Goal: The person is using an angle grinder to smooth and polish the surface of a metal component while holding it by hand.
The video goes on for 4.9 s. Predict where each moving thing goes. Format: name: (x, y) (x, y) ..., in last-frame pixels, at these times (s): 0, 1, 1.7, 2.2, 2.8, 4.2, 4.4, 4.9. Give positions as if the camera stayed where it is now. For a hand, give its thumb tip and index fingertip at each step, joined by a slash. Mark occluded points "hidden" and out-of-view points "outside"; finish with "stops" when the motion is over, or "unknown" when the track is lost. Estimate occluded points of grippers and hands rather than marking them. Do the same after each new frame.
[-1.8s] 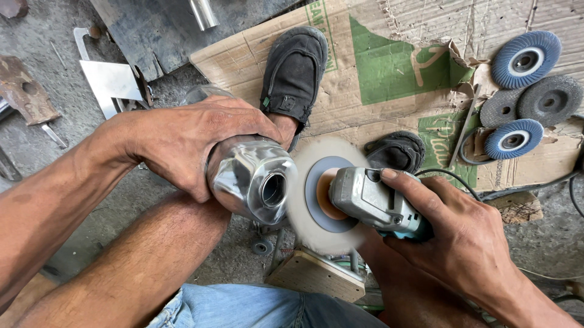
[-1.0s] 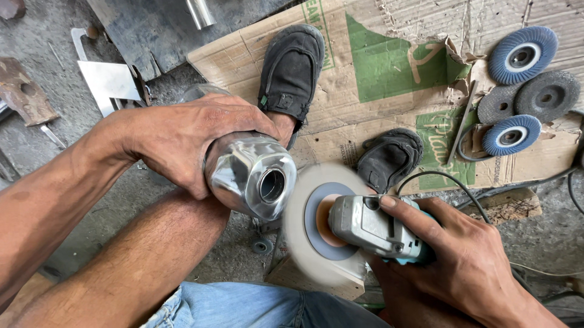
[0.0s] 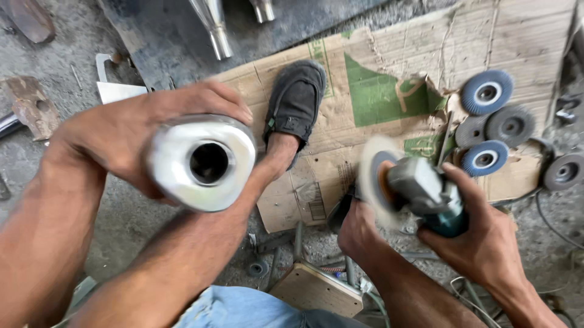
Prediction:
shiny steel muffler canister: (203, 161) (166, 96) (281, 125) (286, 136) stops
angle grinder with polishing disc: (418, 189) hidden (364, 194) (355, 207) (358, 201) (359, 201) (362, 199) (358, 202)
left hand: (177, 209)/(244, 119) (185, 140)/(137, 50) (242, 140)/(297, 105) (243, 154)/(300, 118) stops
right hand: (426, 237)/(448, 166) (432, 128)/(507, 47) (379, 235)/(390, 174) (364, 242)/(377, 188) (362, 237)/(379, 184) (372, 232)/(380, 182) (373, 231)/(383, 180) (364, 236)/(379, 183)

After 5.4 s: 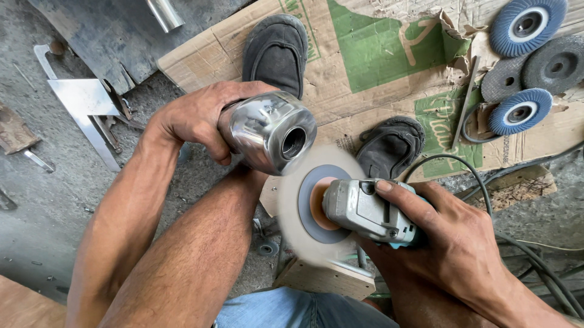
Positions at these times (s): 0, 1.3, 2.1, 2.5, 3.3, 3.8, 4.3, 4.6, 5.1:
shiny steel muffler canister: (268, 131) (267, 132) (231, 146) (232, 148) (231, 147) (231, 147) (232, 146) (196, 158) (186, 170)
angle grinder with polishing disc: (362, 210) (360, 210) (362, 211) (349, 213) (349, 212) (350, 210) (356, 213) (357, 222) (334, 243)
left hand: (217, 160)/(282, 101) (218, 161)/(280, 103) (225, 188)/(235, 102) (224, 189)/(238, 103) (218, 187)/(237, 105) (221, 188)/(237, 103) (223, 184)/(236, 102) (210, 191)/(176, 92) (203, 209)/(178, 117)
right hand: (375, 248)/(385, 185) (371, 249)/(381, 187) (383, 251)/(385, 185) (383, 249)/(365, 191) (378, 245)/(366, 188) (377, 242)/(367, 188) (379, 252)/(378, 189) (387, 258)/(381, 191) (392, 272)/(353, 212)

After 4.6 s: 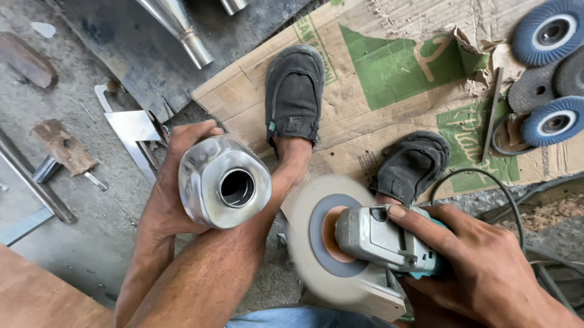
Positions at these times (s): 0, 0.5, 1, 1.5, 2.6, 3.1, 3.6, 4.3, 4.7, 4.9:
shiny steel muffler canister: (224, 180) (216, 192) (216, 196) stops
angle grinder with polishing disc: (377, 239) (354, 260) (348, 252) (350, 241) (349, 228) (351, 229) (351, 225) (353, 242) (351, 224) (349, 222)
left hand: (236, 210)/(208, 125) (230, 226)/(209, 147) (232, 224)/(211, 149) (234, 225)/(213, 150) (228, 231)/(214, 151) (232, 229)/(213, 149) (232, 230)/(214, 150) (230, 226)/(213, 151) (227, 225)/(217, 151) (225, 228)/(215, 151)
right hand: (410, 276)/(399, 209) (416, 291)/(371, 229) (408, 287)/(364, 226) (416, 273)/(365, 215) (391, 257)/(364, 200) (402, 259)/(366, 203) (383, 256)/(366, 197) (412, 270)/(366, 219) (383, 253)/(365, 199) (368, 249)/(363, 195)

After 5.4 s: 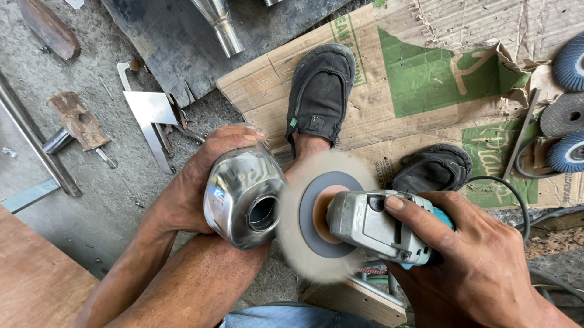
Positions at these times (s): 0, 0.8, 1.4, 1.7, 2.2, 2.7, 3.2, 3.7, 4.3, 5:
shiny steel muffler canister: (245, 196) (296, 163) (309, 159) (310, 158) (310, 159) (309, 160) (309, 159) (307, 159) (276, 168) (276, 168)
angle grinder with polishing disc: (373, 224) (433, 258) (404, 259) (404, 256) (403, 255) (407, 251) (392, 259) (412, 244) (382, 254) (385, 243)
left hand: (255, 222)/(251, 147) (246, 169)/(321, 134) (253, 159)/(330, 133) (254, 158)/(330, 132) (254, 161)/(329, 133) (253, 162)/(328, 134) (251, 160)/(329, 133) (251, 161)/(326, 133) (263, 202)/(293, 128) (261, 196)/(294, 129)
right hand: (385, 261)/(394, 199) (419, 295)/(461, 230) (423, 304)/(419, 235) (391, 278)/(417, 236) (389, 276)/(412, 236) (392, 267)/(419, 231) (417, 289)/(404, 243) (390, 267)/(426, 222) (437, 295)/(403, 234) (441, 286)/(405, 224)

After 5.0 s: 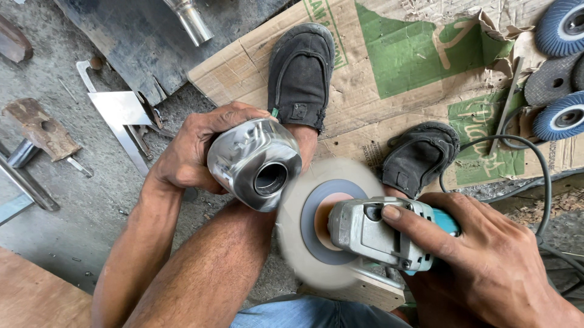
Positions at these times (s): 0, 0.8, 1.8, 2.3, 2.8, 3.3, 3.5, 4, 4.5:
shiny steel muffler canister: (254, 164) (254, 163) (255, 163) (255, 163) (256, 164) (301, 127) (308, 124) (303, 136) (302, 142)
angle grinder with polishing disc: (374, 231) (370, 240) (382, 222) (386, 212) (387, 210) (422, 204) (455, 209) (433, 229) (399, 222)
left hand: (240, 195)/(269, 121) (241, 195)/(267, 119) (232, 195)/(267, 119) (239, 195)/(268, 118) (235, 194)/(268, 119) (253, 149)/(304, 91) (302, 155)/(310, 76) (298, 178)/(298, 100) (298, 178)/(294, 106)
right hand: (433, 269)/(392, 211) (435, 271)/(387, 222) (397, 250)/(399, 200) (374, 235)/(403, 188) (379, 240)/(404, 184) (435, 254)/(453, 178) (466, 266)/(486, 184) (432, 260)/(454, 198) (408, 268)/(416, 195)

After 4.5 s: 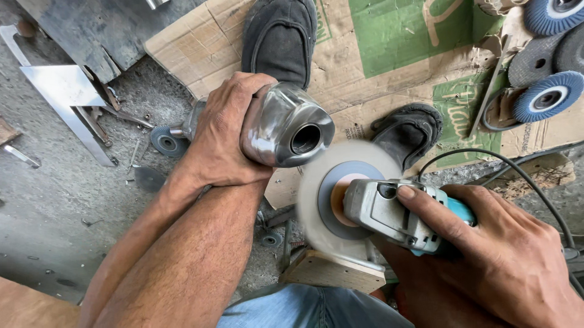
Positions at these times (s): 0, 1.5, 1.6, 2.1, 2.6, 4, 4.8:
shiny steel muffler canister: (283, 126) (258, 112) (260, 114) (263, 114) (262, 115) (277, 127) (275, 127)
angle grinder with polishing disc: (389, 212) (404, 192) (390, 196) (372, 194) (379, 181) (384, 211) (387, 205)
left hand: (280, 167)/(273, 83) (284, 155)/(229, 67) (284, 156)/(234, 71) (281, 157)/(239, 73) (279, 158)/(240, 75) (270, 172)/(269, 83) (267, 173)/(269, 84)
right hand: (398, 259)/(409, 184) (398, 237)/(431, 164) (382, 241)/(413, 167) (374, 234)/(395, 167) (363, 214)/(397, 153) (385, 243)/(403, 184) (394, 252)/(408, 178)

